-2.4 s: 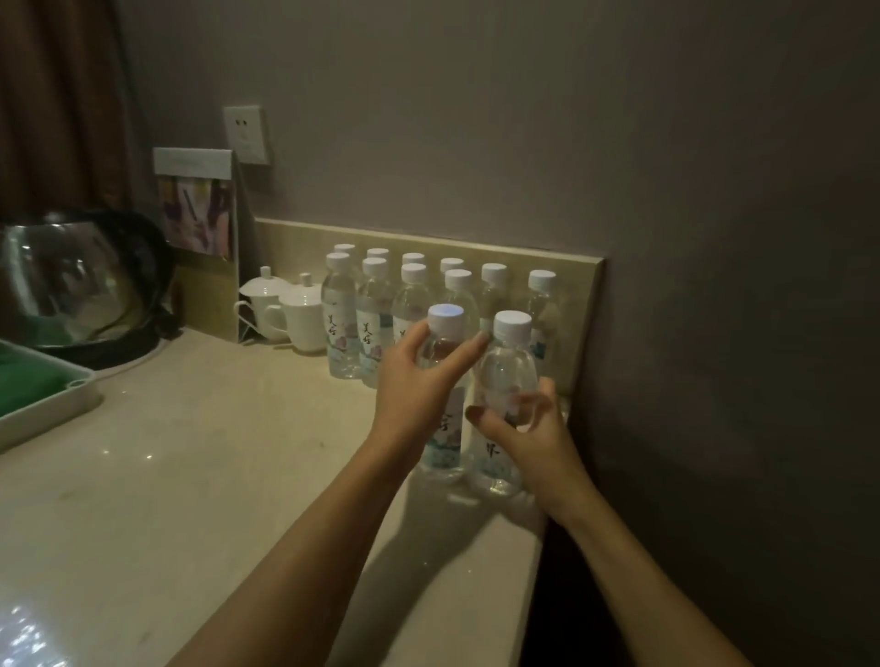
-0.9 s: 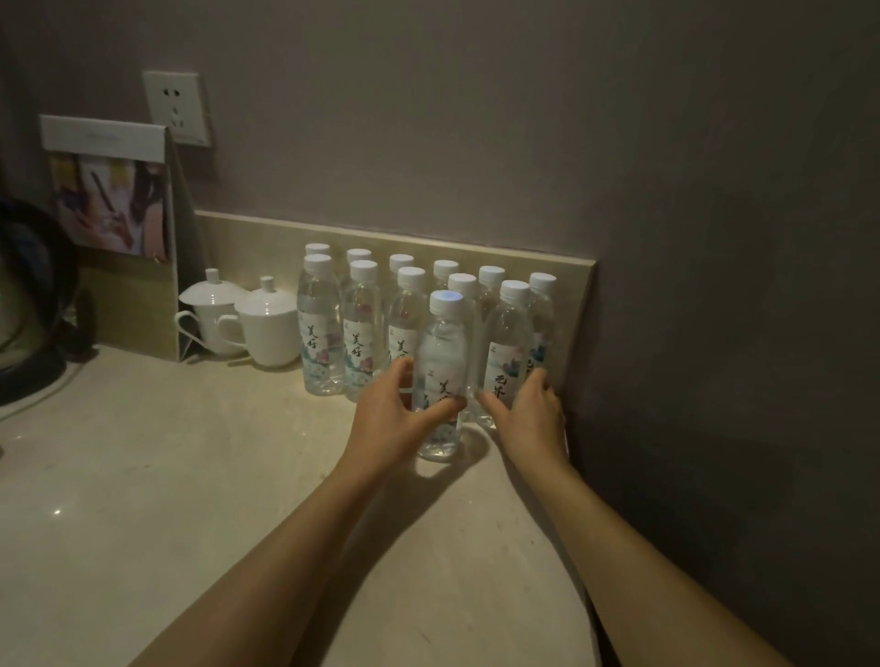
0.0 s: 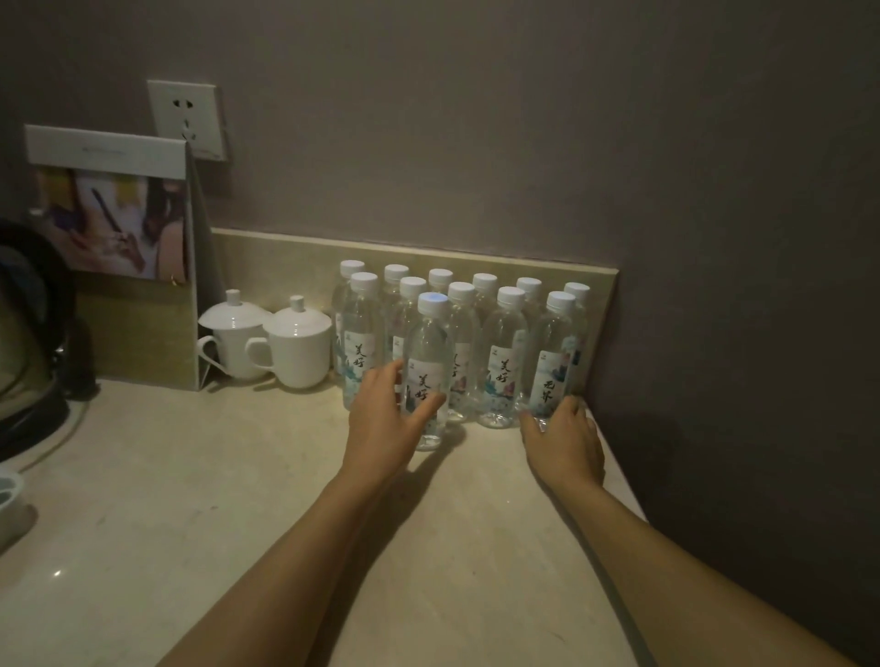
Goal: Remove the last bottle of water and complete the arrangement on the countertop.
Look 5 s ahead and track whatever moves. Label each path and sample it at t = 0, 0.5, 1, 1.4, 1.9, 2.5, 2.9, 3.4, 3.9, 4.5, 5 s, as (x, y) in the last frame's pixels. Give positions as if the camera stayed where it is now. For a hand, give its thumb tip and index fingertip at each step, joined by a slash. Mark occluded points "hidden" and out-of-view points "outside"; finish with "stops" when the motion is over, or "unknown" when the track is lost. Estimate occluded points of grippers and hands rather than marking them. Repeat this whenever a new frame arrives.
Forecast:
left hand: (444, 393)/(409, 359) (445, 392)/(408, 359) (446, 393)/(412, 364) (447, 414)/(412, 381) (445, 412)/(414, 384) (459, 420)/(414, 386) (449, 414)/(384, 373) (493, 426)/(459, 425) (864, 449)/(799, 432) outside outside
right hand: (526, 408)/(562, 404) (525, 406)/(558, 406) (525, 406)/(560, 406) (525, 407)/(559, 406) (526, 408)/(556, 408) (525, 407)/(562, 399) (525, 409)/(557, 407) (536, 399)/(577, 389) (836, 430)/(841, 412) outside outside

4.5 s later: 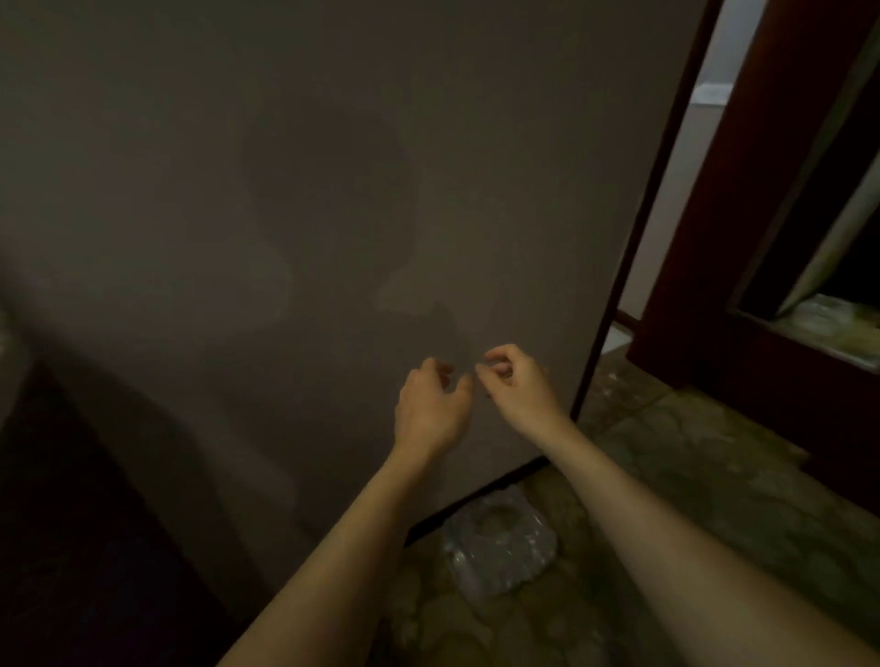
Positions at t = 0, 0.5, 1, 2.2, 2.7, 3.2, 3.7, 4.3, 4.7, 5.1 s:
clear water bottle with white cap: hidden hidden hidden (466, 557) (478, 544) (491, 532) (495, 461) (467, 346) (431, 282) (359, 263)
left hand: (470, 370)/(453, 368) (482, 416)/(481, 422) (479, 466)/(478, 479) (450, 547)/(453, 554) unknown
right hand: (474, 366)/(479, 360) (498, 415)/(499, 415) (495, 467)/(492, 468) (472, 527)/(464, 526) unknown

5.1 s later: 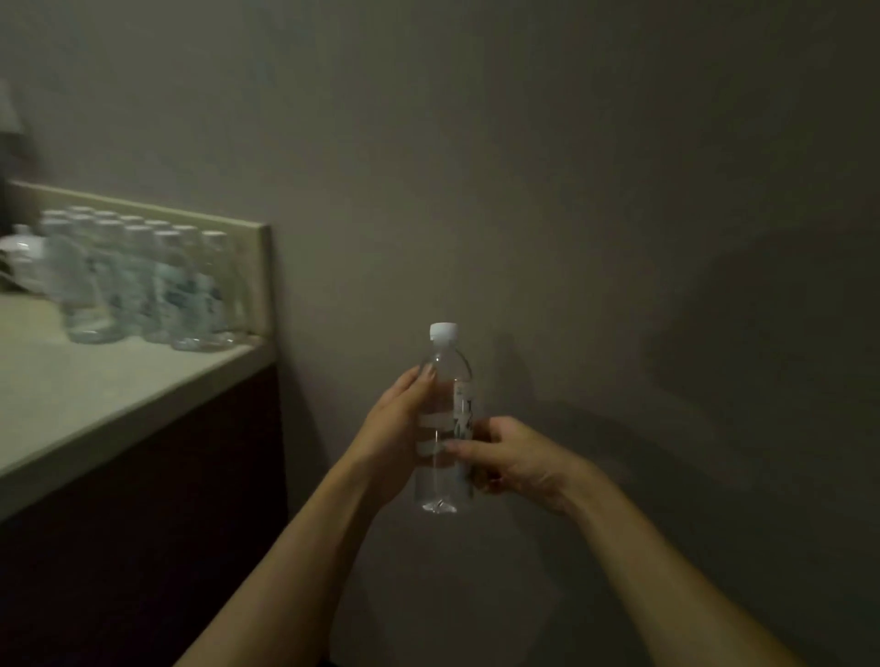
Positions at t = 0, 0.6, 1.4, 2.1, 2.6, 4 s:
clear water bottle with white cap: (443, 419) (187, 339) (51, 320) (102, 289) (83, 282) (71, 281)
left hand: (434, 368)/(454, 381) (150, 305)/(167, 317) outside (77, 307)/(77, 293) (83, 306)/(79, 294) (57, 280)/(70, 273)
right hand: (443, 447)/(440, 451) (153, 375)/(200, 359) (5, 340)/(77, 334) (79, 309)/(124, 309) (79, 304)/(111, 301) (71, 279)/(134, 287)

